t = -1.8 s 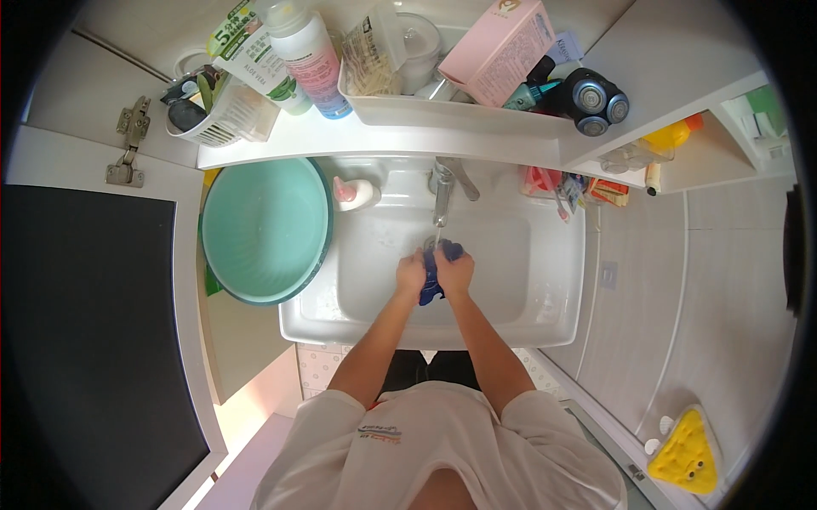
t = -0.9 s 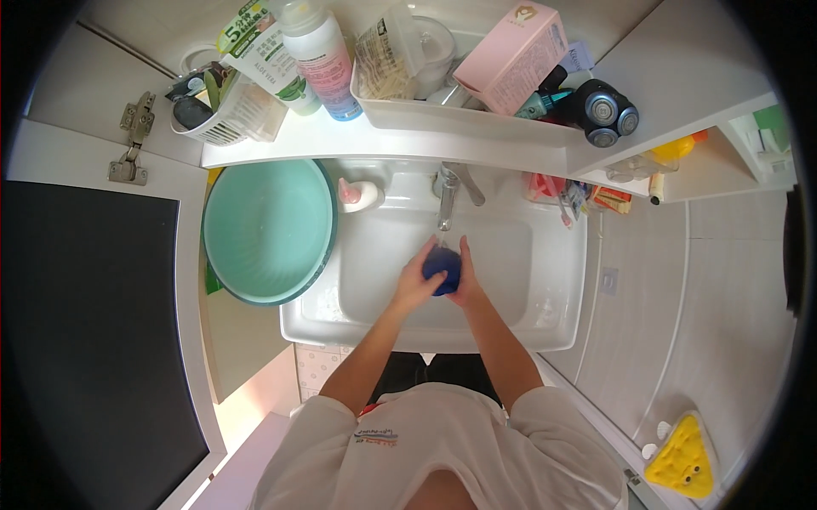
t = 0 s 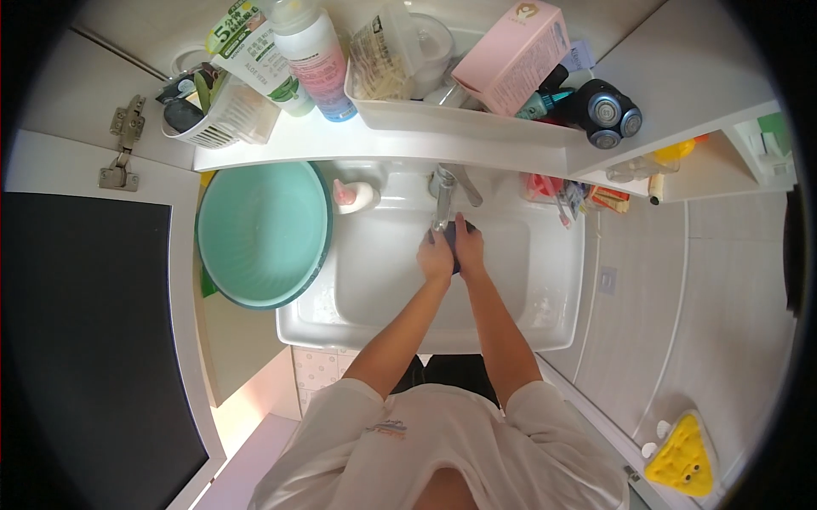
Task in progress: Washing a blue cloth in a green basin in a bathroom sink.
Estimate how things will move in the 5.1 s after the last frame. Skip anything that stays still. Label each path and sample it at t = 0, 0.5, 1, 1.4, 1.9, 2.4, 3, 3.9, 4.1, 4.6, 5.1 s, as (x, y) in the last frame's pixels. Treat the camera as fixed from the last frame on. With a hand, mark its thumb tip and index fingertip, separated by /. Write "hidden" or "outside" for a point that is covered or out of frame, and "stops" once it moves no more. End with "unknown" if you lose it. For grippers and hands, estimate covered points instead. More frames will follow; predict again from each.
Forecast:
blue cloth: (453, 242) (421, 261) (415, 275) (443, 258) (437, 270) (430, 261) (435, 266) (442, 263) (438, 257) (430, 263) (408, 272)
left hand: (435, 222)/(439, 232) (405, 237)/(409, 247) (400, 250)/(409, 259) (411, 245)/(425, 242) (425, 240)/(427, 245) (398, 243)/(407, 238) (413, 275)/(420, 238) (421, 263)/(420, 256) (439, 269)/(435, 254) (403, 237)/(424, 238) (398, 259)/(401, 266)
right hand: (460, 215)/(454, 228) (430, 231)/(433, 243) (417, 245)/(425, 252) (463, 246)/(451, 240) (438, 243)/(431, 245) (453, 237)/(444, 241) (460, 241)/(456, 233) (476, 245)/(484, 232) (451, 256)/(451, 238) (447, 255)/(421, 262) (402, 260)/(399, 259)

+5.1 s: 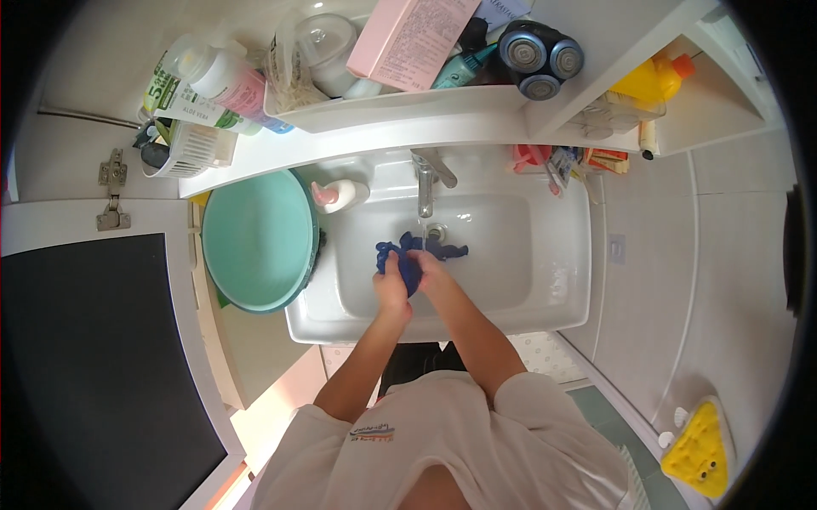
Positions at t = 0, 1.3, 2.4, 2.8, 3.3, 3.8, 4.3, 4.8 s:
blue cloth: (408, 261) (422, 260) (354, 318) (365, 319) (383, 355) (350, 351) (312, 344) (274, 358)
green plastic basin: (260, 238) (260, 238) (257, 246) (266, 260) (294, 310) (382, 308) (441, 298) (412, 258)
left hand: (392, 250)/(399, 257) (392, 250)/(416, 246) (334, 315)/(342, 300) (331, 310)/(348, 296) (336, 331)/(355, 315) (331, 338)/(346, 324) (278, 351)/(292, 329) (227, 386)/(235, 337)
right hand: (404, 249)/(401, 249) (418, 283)/(409, 275) (312, 259)/(316, 226) (338, 272)/(339, 244) (379, 316)/(374, 291) (463, 334)/(457, 313) (500, 322)/(500, 302) (469, 272)/(470, 256)

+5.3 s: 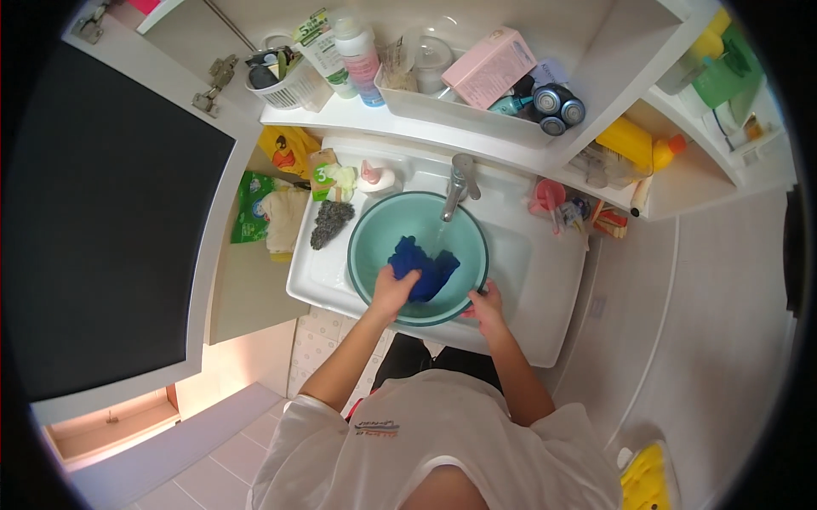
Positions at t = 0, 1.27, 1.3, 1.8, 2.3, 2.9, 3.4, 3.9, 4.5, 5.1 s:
left hand: (414, 266)/(414, 262) (405, 254)/(413, 256) (399, 249)/(417, 255) (425, 244)/(435, 247) (421, 253)/(434, 249) (414, 238)/(421, 254) (428, 245)/(422, 251) (410, 242)/(433, 241) (412, 236)/(426, 245) (424, 240)/(414, 248)
right hand: (468, 288)/(483, 275) (444, 246)/(437, 245) (443, 249)/(436, 248) (421, 276)/(424, 268) (415, 278)/(437, 247) (426, 250)/(434, 248) (443, 255)/(440, 255) (444, 243)/(437, 246) (416, 234)/(426, 236) (447, 230)/(447, 238)

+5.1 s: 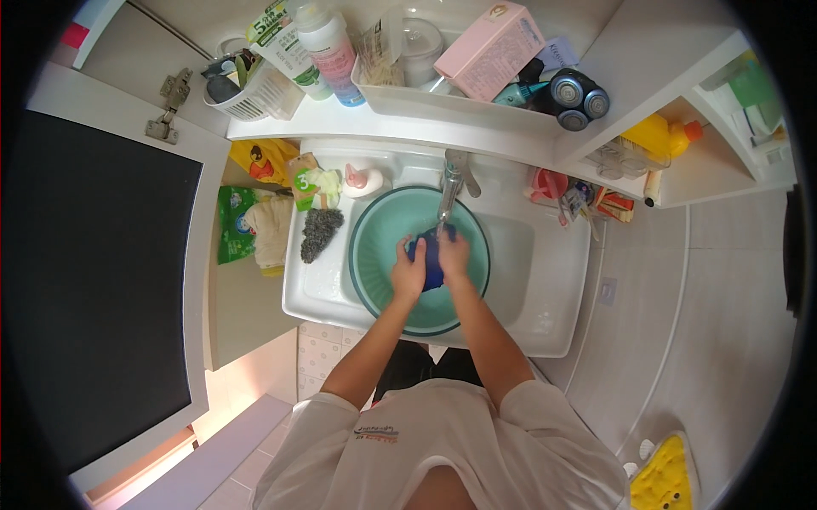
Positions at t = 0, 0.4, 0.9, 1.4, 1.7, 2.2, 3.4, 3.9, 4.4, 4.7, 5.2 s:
blue cloth: (429, 259) (433, 246) (429, 279) (423, 288) (422, 290) (432, 283) (390, 295) (388, 301) (400, 302) (420, 270) (424, 307)
green plastic basin: (420, 260) (420, 260) (420, 260) (420, 260) (420, 260) (409, 262) (366, 272) (364, 284) (394, 283) (419, 266) (419, 259)
left hand: (414, 241)/(405, 250) (407, 226)/(427, 228) (411, 249)/(416, 257) (405, 255)/(398, 236) (406, 260)/(393, 240) (369, 293)/(352, 267) (377, 346)/(368, 308) (367, 350)/(350, 312) (363, 334)/(341, 301) (377, 313)/(363, 286) (378, 302)/(368, 277)
right hand: (437, 227)/(438, 235) (440, 245)/(447, 229) (417, 264)/(419, 247) (420, 278)/(408, 272) (416, 280)/(408, 271) (430, 278)/(438, 263) (373, 321)/(379, 289) (381, 339)/(372, 296) (396, 316)/(402, 279) (410, 292)/(414, 256) (460, 205)/(468, 183)

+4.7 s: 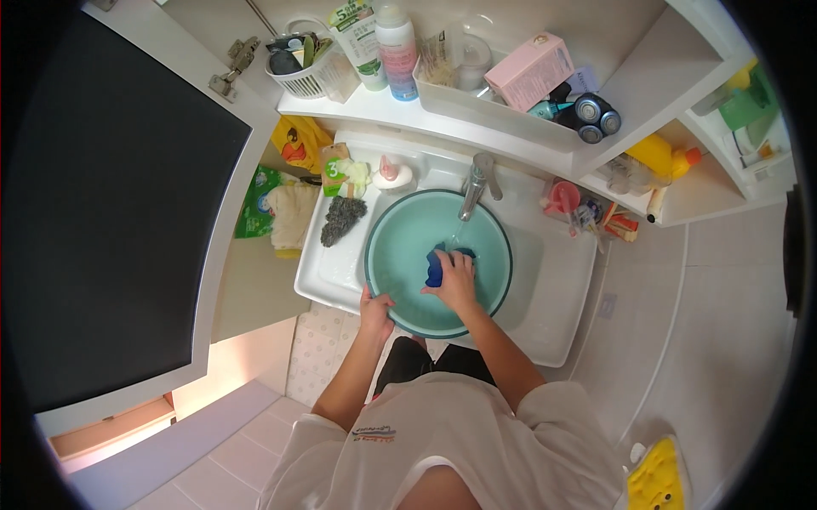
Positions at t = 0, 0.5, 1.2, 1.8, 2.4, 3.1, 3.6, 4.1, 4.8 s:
blue cloth: (442, 265) (441, 300) (441, 300) (441, 300) (441, 300) (441, 300) (441, 300) (441, 300) (435, 287)
green plastic basin: (438, 264) (438, 259) (440, 260) (438, 275) (440, 289) (441, 293) stops
left hand: (393, 301)/(384, 273) (395, 291)/(389, 266) (395, 292)/(388, 268) (391, 304)/(384, 277) (392, 320)/(387, 289) stops
right hand: (427, 287)/(437, 252) (491, 207)/(502, 188) (484, 177)/(483, 158) (488, 221)/(491, 208) (489, 205)/(497, 175) (484, 174)/(486, 159) (484, 175)/(486, 157) (466, 240)/(471, 218) (432, 291)/(436, 280)

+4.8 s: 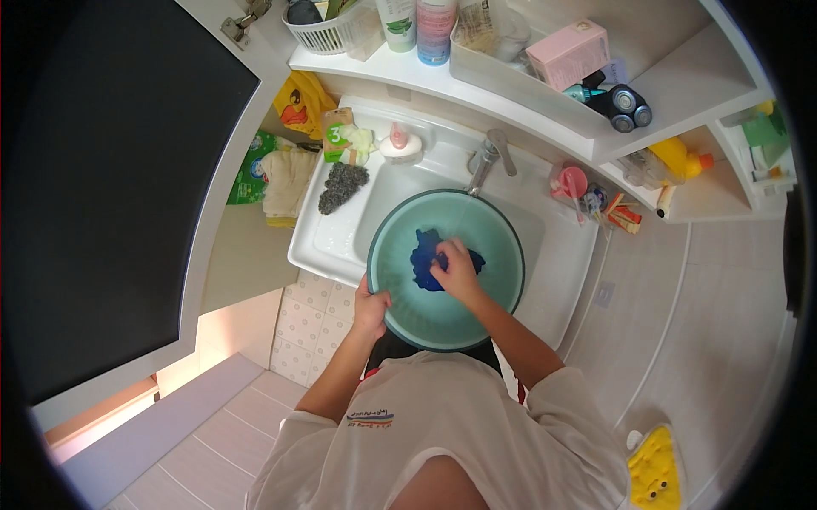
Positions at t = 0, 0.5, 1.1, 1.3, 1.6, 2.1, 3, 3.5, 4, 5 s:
blue cloth: (437, 261) (448, 260) (449, 263) (439, 267) (441, 269) (428, 269) (444, 263) (448, 256) (438, 265) (450, 249)
right hand: (433, 266)/(438, 255) (428, 294)/(420, 265) (426, 283)/(426, 264) (447, 293)/(451, 257) (452, 288)/(459, 257) (432, 300)/(423, 266) (431, 292)/(425, 261) (444, 281)/(449, 259) (428, 283)/(425, 254) (453, 281)/(452, 241)

